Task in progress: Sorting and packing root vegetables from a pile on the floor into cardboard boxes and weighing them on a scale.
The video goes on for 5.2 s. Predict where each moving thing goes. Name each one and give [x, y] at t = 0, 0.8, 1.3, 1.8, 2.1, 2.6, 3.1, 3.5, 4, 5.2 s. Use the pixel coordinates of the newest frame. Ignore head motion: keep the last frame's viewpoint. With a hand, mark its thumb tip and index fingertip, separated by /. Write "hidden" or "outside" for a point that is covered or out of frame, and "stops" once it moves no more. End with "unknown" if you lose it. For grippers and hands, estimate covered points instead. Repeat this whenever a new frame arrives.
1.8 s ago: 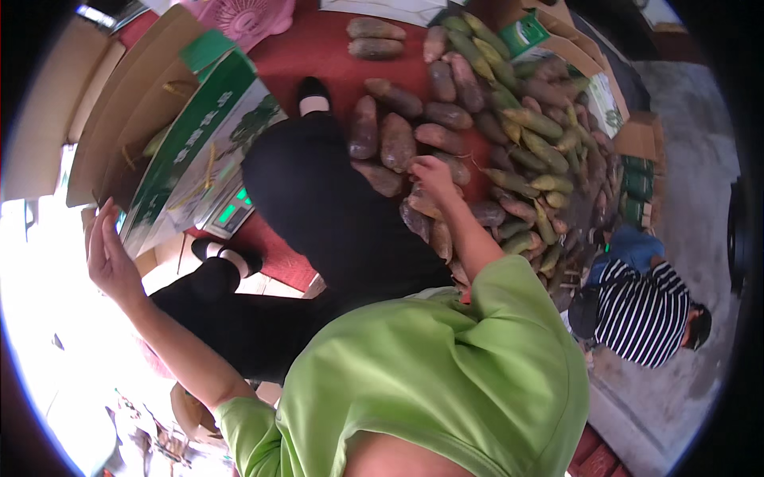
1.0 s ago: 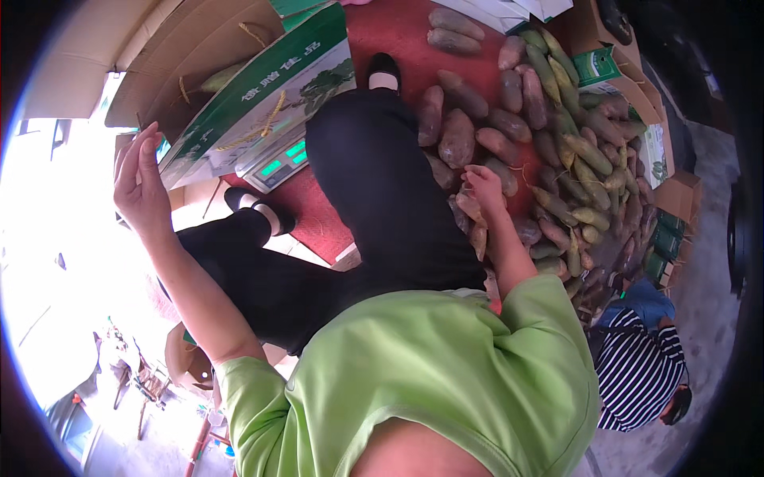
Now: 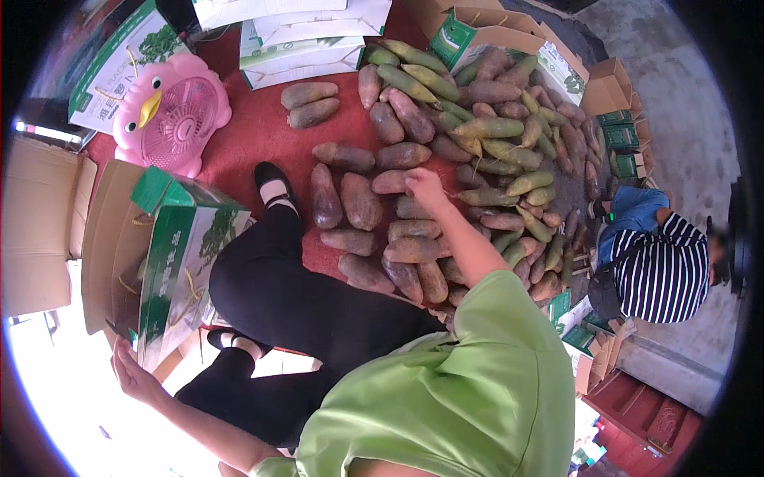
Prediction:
green radish with yellowish root end: [407, 83] [407, 83] [407, 83] [406, 84] [403, 84] [406, 102] [407, 144] [401, 139] [368, 127] [427, 124]
left hand: [119, 350]/[118, 339] [111, 361]/[111, 354] [111, 357]/[111, 350] [111, 358]/[113, 350] [111, 358]/[113, 349] [125, 360]/[124, 348] [128, 345]/[127, 332] [127, 345]/[127, 333] [147, 347]/[144, 344] [109, 378]/[114, 364]
right hand: [406, 182]/[404, 178] [440, 105]/[449, 98] [431, 106]/[433, 103] [424, 104]/[433, 104] [413, 102]/[430, 103] [423, 114]/[428, 127] [436, 154]/[445, 167] [424, 149]/[432, 162] [406, 139]/[412, 153] [331, 153]/[328, 152]

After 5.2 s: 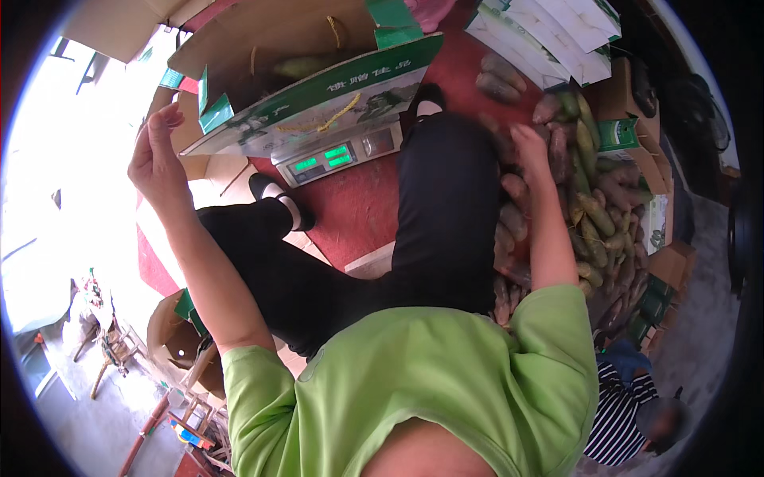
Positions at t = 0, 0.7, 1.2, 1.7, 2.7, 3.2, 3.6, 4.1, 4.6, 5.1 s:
green and white cardboard radish box: [304, 83] [304, 83] [304, 63] [294, 71] [146, 248] stops
green and white cardboard radish box: [585, 18] [585, 18] [585, 18] [585, 18] [585, 18] [585, 18] [585, 18] [585, 18] outside outside
left hand: [154, 115]/[173, 108] [154, 119]/[171, 117] [183, 108]/[209, 114] [198, 111]/[220, 118] [122, 296]/[136, 288] [131, 287]/[139, 281] [120, 257]/[119, 254] [150, 127]/[160, 116] [236, 96]/[242, 89] [247, 114]/[247, 98]
right hand: [512, 128]/[506, 125] [488, 84]/[481, 79] [427, 16]/[415, 18] outside/[425, 2] [184, 180]/[210, 161] [213, 150]/[224, 152] [347, 12]/[349, 19] [585, 60]/[575, 65] [613, 40]/[607, 59] [615, 33]/[606, 50]

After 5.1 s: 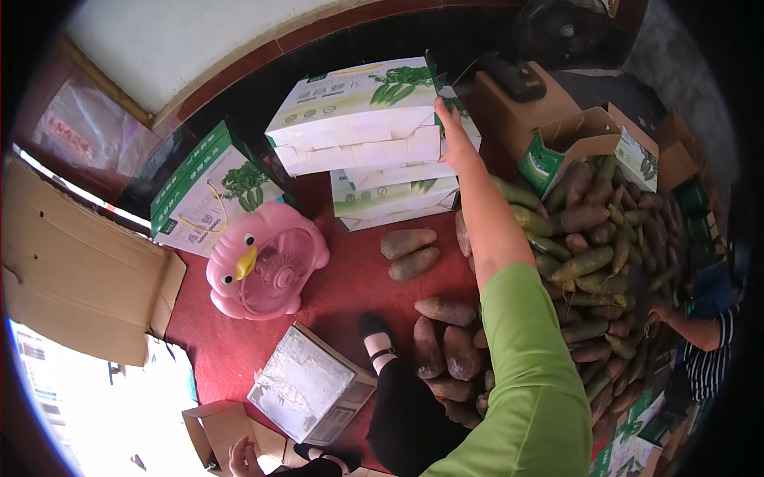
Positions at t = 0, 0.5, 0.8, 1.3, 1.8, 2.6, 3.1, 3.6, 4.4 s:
green and white cardboard radish box: [356, 116] [369, 120] [428, 135] [446, 185] [207, 372] [257, 393] [267, 399] [274, 397] [271, 403]
left hand: [250, 447]/[243, 438] [250, 449]/[245, 440] [252, 446]/[251, 436] [245, 400]/[257, 379] [214, 434]/[231, 417] [223, 456]/[233, 442] [221, 454]/[227, 442] [207, 456]/[204, 447] [246, 465]/[227, 449]
right hand: [433, 103]/[451, 115] [458, 110]/[459, 106] [540, 167]/[539, 150] [613, 273]/[602, 211] outside/[294, 413] [330, 346]/[317, 327] [340, 344]/[332, 338] [340, 348]/[338, 334] [528, 374]/[527, 371]

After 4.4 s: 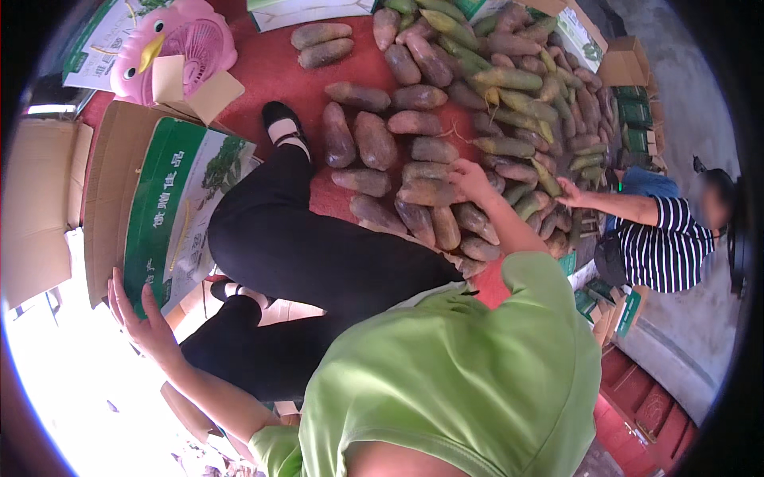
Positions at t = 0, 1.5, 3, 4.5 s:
green and white cardboard radish box: [167, 203] [167, 203] [154, 215] [164, 218]
olive green radish: [507, 79] [507, 79] [476, 45] [171, 225]
left hand: [141, 287]/[118, 269] [139, 275]/[114, 259] [156, 284]/[151, 278] [169, 290]/[163, 276]
right hand: [450, 174]/[448, 172] [442, 120]/[441, 115] [490, 38]/[500, 19] [127, 130]/[126, 135]

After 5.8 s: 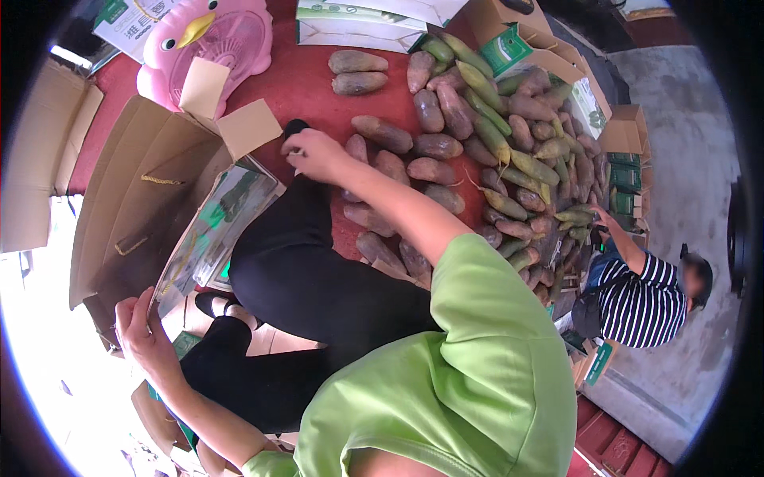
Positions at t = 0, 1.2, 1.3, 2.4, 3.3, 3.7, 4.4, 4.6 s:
green and white cardboard radish box: [167, 209] [174, 217] [170, 218] [139, 240] [150, 242] [167, 221] [157, 211] [152, 204]
green radish with long thin root: [506, 205] [509, 209] [507, 208] [437, 55] [190, 202] stops
left hand: [152, 308]/[147, 292] [146, 312]/[143, 294] [146, 317]/[143, 298] [164, 313]/[160, 287] [156, 317]/[157, 287] [149, 307]/[150, 281] [135, 301]/[131, 286] [129, 303]/[123, 290]
right hand: [293, 158]/[290, 152] [470, 194]/[470, 181] [470, 196]/[468, 187] [549, 10]/outside [129, 168]/[124, 161] [454, 141]/[449, 133] [492, 274]/[490, 270] [494, 289]/[492, 288]

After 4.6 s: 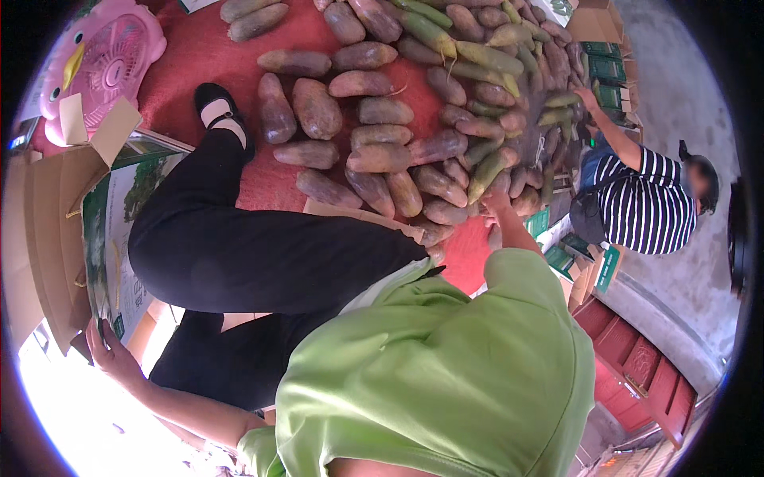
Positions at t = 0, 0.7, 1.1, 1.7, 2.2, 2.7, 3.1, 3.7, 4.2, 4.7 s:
green and white cardboard radish box: [90, 233] [96, 230] [87, 236] [99, 242] [94, 250] [87, 266] [85, 262] [101, 240] [105, 236] [107, 231]
yellow-green radish: [489, 173] [497, 164] [462, 169] [456, 169] [446, 154] [71, 84] [70, 270] hidden hidden hidden
left hand: [102, 326]/[95, 318] [102, 325]/[94, 318] [100, 327]/[92, 321] [107, 328]/[100, 316] [124, 335]/[110, 311] [131, 328]/[115, 308] [124, 331]/[111, 308] [111, 323]/[104, 303] [110, 324]/[103, 309] [111, 332]/[103, 320]
right hand: [478, 197]/[476, 197] [491, 180]/[497, 172] [495, 198]/[496, 190] [476, 159]/[469, 173] [461, 140]/[468, 136] [117, 94]/[102, 8] [88, 241]/[66, 239] [289, 88]/[284, 78] [439, 73]/[439, 72] [439, 54]/[439, 53]

